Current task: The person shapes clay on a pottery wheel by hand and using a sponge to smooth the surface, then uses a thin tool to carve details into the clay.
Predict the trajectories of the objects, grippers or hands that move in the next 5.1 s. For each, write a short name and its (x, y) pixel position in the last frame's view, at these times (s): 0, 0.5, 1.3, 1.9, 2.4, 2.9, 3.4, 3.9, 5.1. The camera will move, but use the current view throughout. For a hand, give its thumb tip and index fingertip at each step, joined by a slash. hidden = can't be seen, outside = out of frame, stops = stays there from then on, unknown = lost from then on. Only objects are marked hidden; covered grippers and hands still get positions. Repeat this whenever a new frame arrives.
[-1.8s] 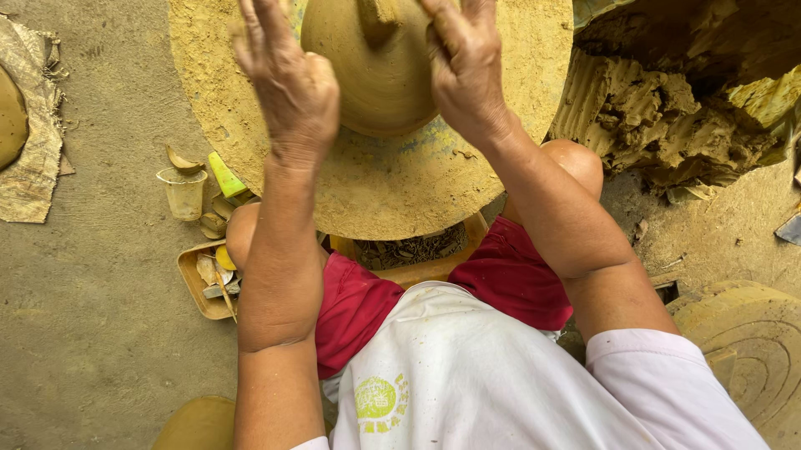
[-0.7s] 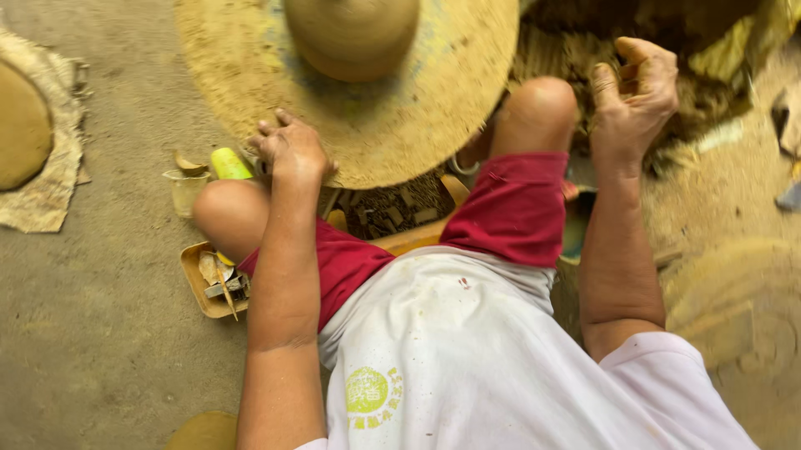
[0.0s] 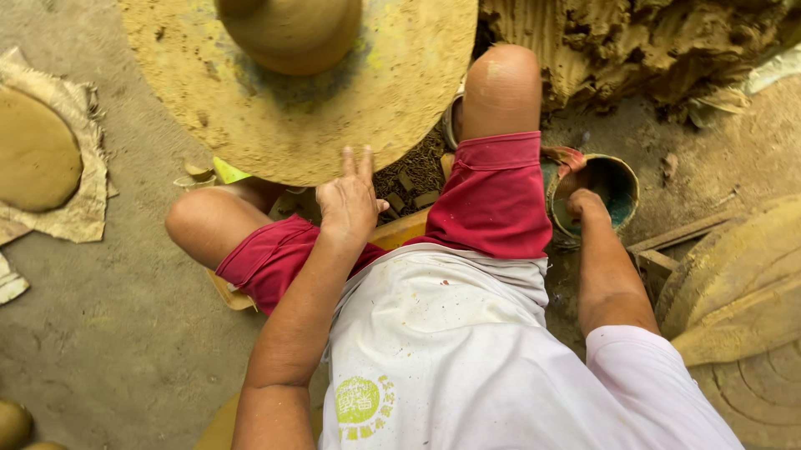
round clay-covered pottery wheel: (298, 50) (292, 62) (260, 55) (272, 48) (261, 54) stops
clay dome with pinched ridge: (293, 22) (295, 38) (292, 28) (252, 24) stops
left hand: (382, 211)/(362, 154) (330, 198)/(276, 156) (243, 140)/(206, 116) (245, 111)/(217, 115) (246, 110)/(219, 113) (248, 108)/(219, 108) (251, 111)/(221, 107) (254, 110)/(222, 105) (257, 108)/(223, 102)
right hand: (559, 215)/(572, 211) (578, 199)/(588, 188) (359, 75)/(371, 73) outside (348, 7)/(271, 20) (339, 29)/(268, 52) (325, 10)/(252, 25) outside (317, 113)/(287, 52)

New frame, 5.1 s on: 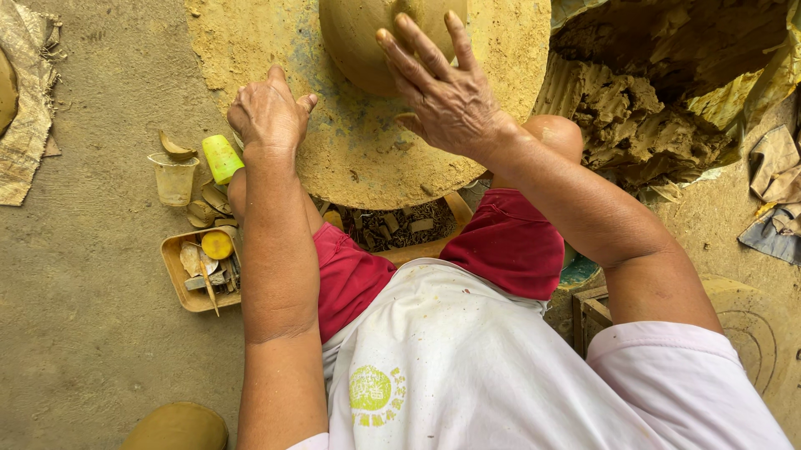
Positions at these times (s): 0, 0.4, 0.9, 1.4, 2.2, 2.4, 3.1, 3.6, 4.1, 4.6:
round clay-covered pottery wheel: (368, 56) (366, 55) (376, 57) (380, 55) (374, 50) (374, 48) (370, 53) (370, 53) (374, 48) (377, 43)
left hand: (316, 100)/(276, 82) (331, 122)/(280, 67) (321, 123)/(280, 70) (315, 111)/(261, 75) (295, 91)/(268, 73) (300, 85)/(269, 61) (301, 99)/(259, 60) (303, 96)/(262, 59) (300, 98)/(266, 77) (293, 95)/(257, 69)
right hand: (396, 125)/(392, 60) (408, 96)/(403, 20) (422, 131)/(390, 83) (421, 55)/(430, 3) (408, 67)/(439, 18) (389, 49)/outside (406, 62)/(448, 10) (394, 90)/(444, 33) (391, 84)/(453, 34) (404, 84)/(460, 43)

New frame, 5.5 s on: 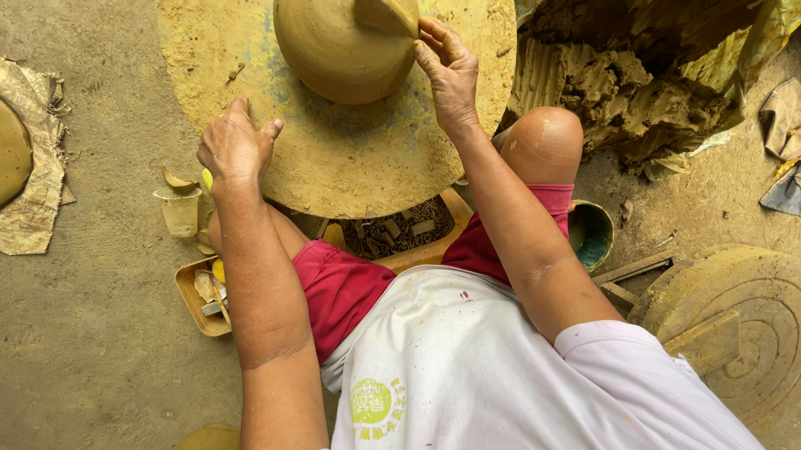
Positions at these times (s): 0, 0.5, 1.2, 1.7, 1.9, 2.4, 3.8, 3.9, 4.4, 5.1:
round clay-covered pottery wheel: (338, 63) (341, 61) (340, 62) (344, 64) (343, 59) (349, 62) stops
clay dome with pinched ridge: (345, 37) (350, 36) (350, 38) (352, 40) (352, 36) (356, 38) (361, 43) (359, 44) stops
left hand: (282, 124)/(245, 104) (281, 122)/(246, 106) (279, 129)/(245, 111) (275, 122)/(236, 98) (282, 129)/(251, 115) (269, 120)/(241, 106) (275, 132)/(246, 126) (270, 127)/(239, 121) (278, 127)/(240, 106) (280, 130)/(228, 91)
right hand: (418, 48)/(424, 27) (416, 42)/(430, 3) (387, 69)/(430, 34) (353, 61)/(391, 7) (367, 51)/outside outside outside (419, 2)/outside (378, 34)/outside (365, 16)/outside

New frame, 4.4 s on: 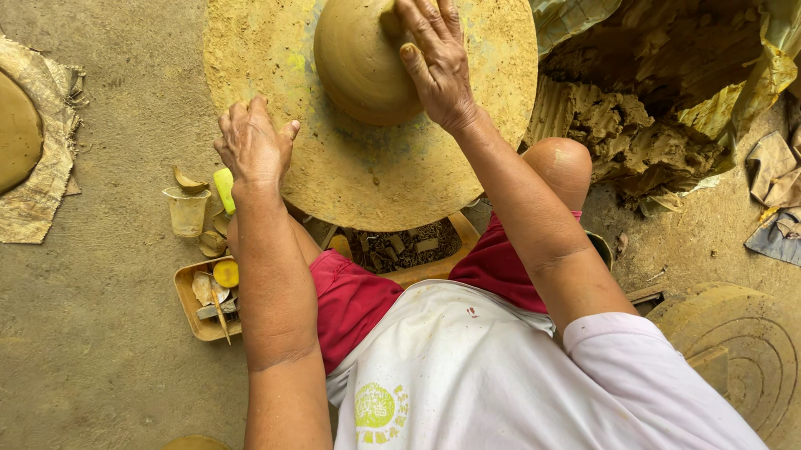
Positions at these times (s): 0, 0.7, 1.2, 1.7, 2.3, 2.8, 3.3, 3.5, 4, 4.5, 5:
left hand: (297, 127)/(262, 103) (299, 130)/(252, 88) (299, 128)/(254, 91) (287, 119)/(244, 89) (293, 124)/(262, 122) (302, 122)/(264, 103) (302, 132)/(259, 107) (295, 127)/(254, 108) (304, 134)/(259, 103) (307, 141)/(273, 131) (297, 132)/(252, 102)
right hand: (408, 46)/(404, 3) (395, 29)/outside (384, 25)/outside (419, 30)/(416, 4) (374, 62)/(398, 15) (354, 76)/(399, 23) (379, 66)/(402, 23) (362, 73)/(381, 25) (359, 96)/(401, 42) (379, 87)/(398, 45) (367, 100)/(384, 49)

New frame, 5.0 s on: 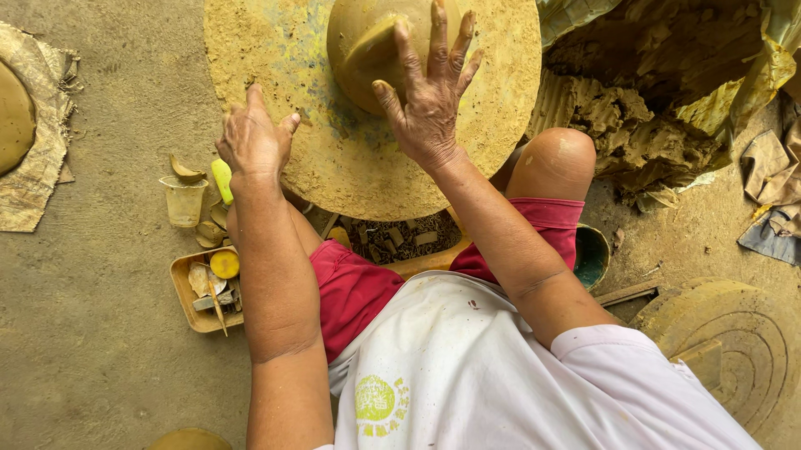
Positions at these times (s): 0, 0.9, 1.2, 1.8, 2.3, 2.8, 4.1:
left hand: (298, 122)/(253, 91) (313, 129)/(276, 109) (318, 133)/(281, 113) (326, 148)/(294, 144) (331, 151)/(304, 159) (303, 125)/(271, 101) (327, 149)/(312, 149)
right hand: (371, 89)/(389, 37) (366, 115)/(369, 60) (371, 114)/(384, 59) (377, 91)/(419, 41) (372, 130)/(407, 76) (365, 83)/(389, 31) (438, 93)/(465, 59)

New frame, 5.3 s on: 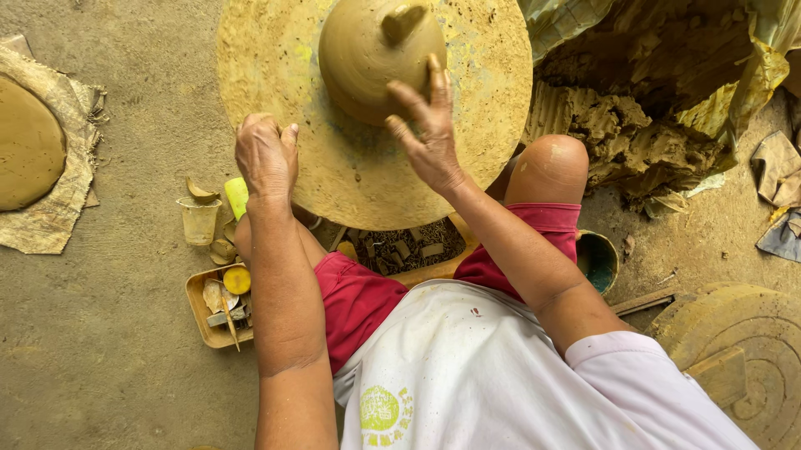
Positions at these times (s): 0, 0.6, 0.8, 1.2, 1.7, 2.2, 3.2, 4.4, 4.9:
clay-stained clear plastic cup: (199, 220) (199, 220) (199, 220) (199, 220) (199, 220) (199, 220) (419, 259) (438, 209) (445, 205)
left hand: (293, 129)/(283, 134) (355, 94)/(325, 46) (378, 86)/(340, 26) (393, 86)/(347, 32) (352, 80)/(313, 61) (234, 231)/(216, 208) (409, 321)/(385, 299) (400, 291)/(387, 290) (442, 275)/(444, 273)
right hand: (391, 119)/(407, 75) (384, 143)/(403, 89) (392, 154)/(407, 96) (416, 138)/(429, 92) (513, 64)/(489, 42) (490, 88)/(501, 63) (474, 286)/(452, 181) (484, 278)/(512, 167) (502, 227)/(433, 184)

